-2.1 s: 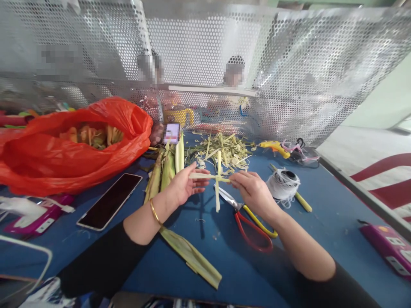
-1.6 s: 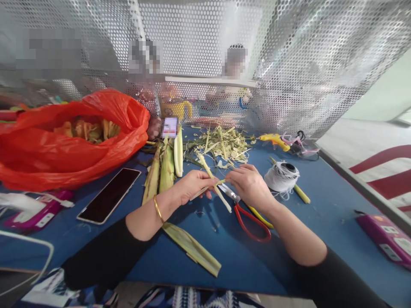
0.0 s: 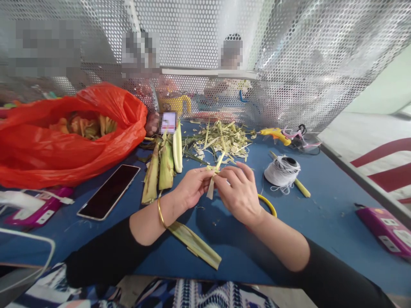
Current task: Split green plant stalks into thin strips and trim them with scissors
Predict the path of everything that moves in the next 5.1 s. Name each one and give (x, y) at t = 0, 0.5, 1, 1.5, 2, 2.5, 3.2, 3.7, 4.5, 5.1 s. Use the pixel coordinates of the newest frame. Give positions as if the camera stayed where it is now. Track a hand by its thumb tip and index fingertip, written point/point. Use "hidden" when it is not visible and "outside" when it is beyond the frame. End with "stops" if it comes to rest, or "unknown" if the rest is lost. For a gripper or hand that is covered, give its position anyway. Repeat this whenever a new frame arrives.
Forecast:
pale green woven leaf strips: (215, 171) (220, 175) (213, 171) (220, 176) (218, 173) (214, 171) (218, 172) (218, 174) (222, 184) (229, 192)
left hand: (220, 174)/(216, 175) (223, 177)/(225, 173) (216, 172)/(212, 165) (228, 179)/(226, 181) (223, 175)/(221, 175) (221, 174)/(216, 174) (225, 176)/(220, 173) (221, 178)/(222, 175) (223, 185)/(224, 188) (227, 201)/(224, 208)
right hand: (218, 181)/(211, 183) (224, 173)/(226, 180) (220, 178)/(222, 177) (227, 170)/(224, 176) (227, 168)/(225, 167) (219, 182)/(219, 186) (223, 171)/(221, 177) (220, 177)/(223, 183) (221, 177)/(222, 181) (226, 170)/(231, 177)

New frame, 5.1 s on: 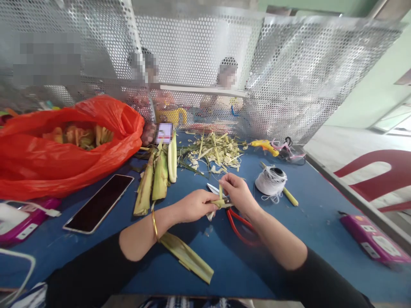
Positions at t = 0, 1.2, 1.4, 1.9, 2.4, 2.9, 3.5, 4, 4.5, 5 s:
pale green woven leaf strips: (221, 202) (212, 190) (213, 188) (208, 184) (208, 180) (206, 180) (209, 182) (208, 183) (211, 192) (216, 202)
left hand: (219, 210)/(216, 218) (222, 192)/(216, 199) (222, 193)/(214, 201) (215, 179)/(206, 190) (218, 183)/(212, 187) (216, 181)/(210, 181) (219, 181)/(209, 188) (214, 178)/(207, 187) (223, 192)/(214, 201) (221, 201)/(216, 215)
right hand: (219, 180)/(223, 186) (216, 186)/(218, 192) (218, 182)/(222, 189) (206, 197)/(204, 198) (207, 199)/(209, 208) (214, 182)/(217, 184) (213, 190)/(222, 205) (211, 179)/(215, 194) (216, 183)/(220, 190) (212, 188)/(219, 196)

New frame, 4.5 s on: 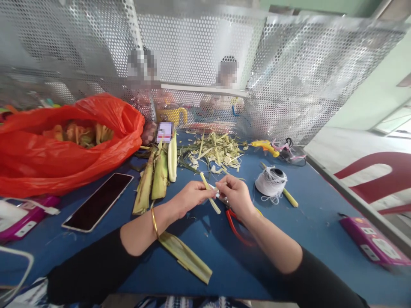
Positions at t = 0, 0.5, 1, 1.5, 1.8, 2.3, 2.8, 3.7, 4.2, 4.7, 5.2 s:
pale green woven leaf strips: (211, 192) (216, 202) (212, 190) (212, 192) (206, 174) (207, 179) (213, 181) (215, 197) (209, 185) stops
left hand: (223, 192)/(214, 201) (220, 201)/(215, 215) (217, 184)/(218, 196) (221, 191)/(214, 205) (215, 179)/(215, 179) (217, 182)/(213, 184) (222, 187)/(219, 182) (230, 198)/(222, 200) (214, 177)/(214, 186) (211, 175)/(215, 182) (206, 169)/(213, 182)
right hand: (215, 183)/(219, 190) (212, 188)/(219, 197) (220, 174)/(220, 179) (218, 178)/(220, 184) (216, 180)/(218, 195) (206, 191)/(209, 209) (221, 174)/(222, 180) (218, 180)/(222, 188) (219, 174)/(219, 185) (218, 181)/(218, 189) (222, 180)/(221, 186)

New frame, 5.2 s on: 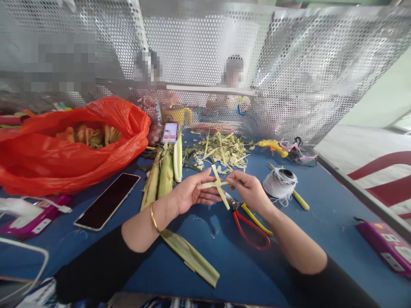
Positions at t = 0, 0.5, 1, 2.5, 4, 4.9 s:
pale green woven leaf strips: (218, 184) (218, 190) (216, 190) (218, 195) (215, 183) (221, 187)
left hand: (212, 169)/(219, 182) (224, 185)/(221, 193) (223, 182)/(224, 193) (220, 190)/(219, 204) (218, 181)/(218, 184) (225, 187)/(225, 187)
right hand: (228, 180)/(227, 187) (224, 177)/(227, 182) (229, 169)/(230, 177) (223, 187)/(220, 191) (221, 188)/(215, 190) (225, 186)/(228, 189)

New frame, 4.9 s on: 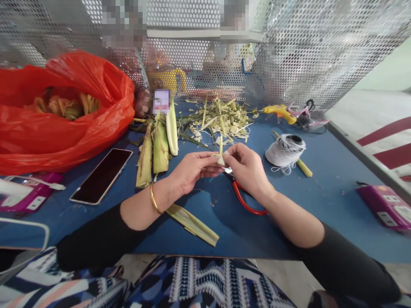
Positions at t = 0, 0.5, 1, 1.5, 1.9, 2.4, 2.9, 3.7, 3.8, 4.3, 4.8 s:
pale green woven leaf strips: (221, 158) (219, 158) (212, 150) (221, 157) (219, 157) (214, 151) (213, 151) (216, 155) (217, 156) (216, 157) (216, 159)
left hand: (225, 158)/(225, 158) (217, 157)/(218, 159) (216, 150)/(212, 152) (226, 161)/(224, 157) (228, 162)/(225, 160) (219, 153)/(217, 155) (218, 154)/(215, 154) (222, 157)/(212, 156) (222, 158)/(212, 157) (218, 161)/(212, 158) (219, 162)/(211, 162)
right hand: (226, 157)/(228, 160) (222, 156)/(224, 162) (218, 163)/(213, 162) (224, 153)/(227, 161) (220, 156)/(226, 163) (221, 154)/(220, 157) (218, 161)/(212, 162) (222, 152)/(221, 152) (222, 151)/(225, 155) (220, 156)/(221, 161) (221, 160)/(221, 163)

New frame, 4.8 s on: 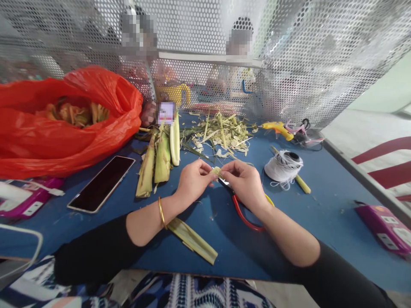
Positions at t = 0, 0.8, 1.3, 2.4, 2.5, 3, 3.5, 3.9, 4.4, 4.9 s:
pale green woven leaf strips: (216, 171) (219, 175) (217, 175) (218, 177) (217, 177) (219, 177) (218, 177) (218, 180) (217, 172) (218, 174)
left hand: (219, 175)/(211, 174) (219, 178)/(213, 178) (219, 179)/(216, 176) (220, 180)/(218, 175) (221, 180)/(218, 175) (222, 181)/(218, 173) (221, 184)/(220, 179) (219, 184)/(222, 178) (223, 180)/(220, 172) (226, 185)/(223, 181)
right hand: (221, 173)/(221, 175) (221, 176)/(223, 176) (222, 177)/(224, 177) (220, 179)/(219, 178) (221, 179)/(220, 179) (219, 175)/(224, 169) (223, 181)/(226, 173) (224, 181)/(225, 173) (221, 175)/(223, 167) (218, 177)/(218, 170)

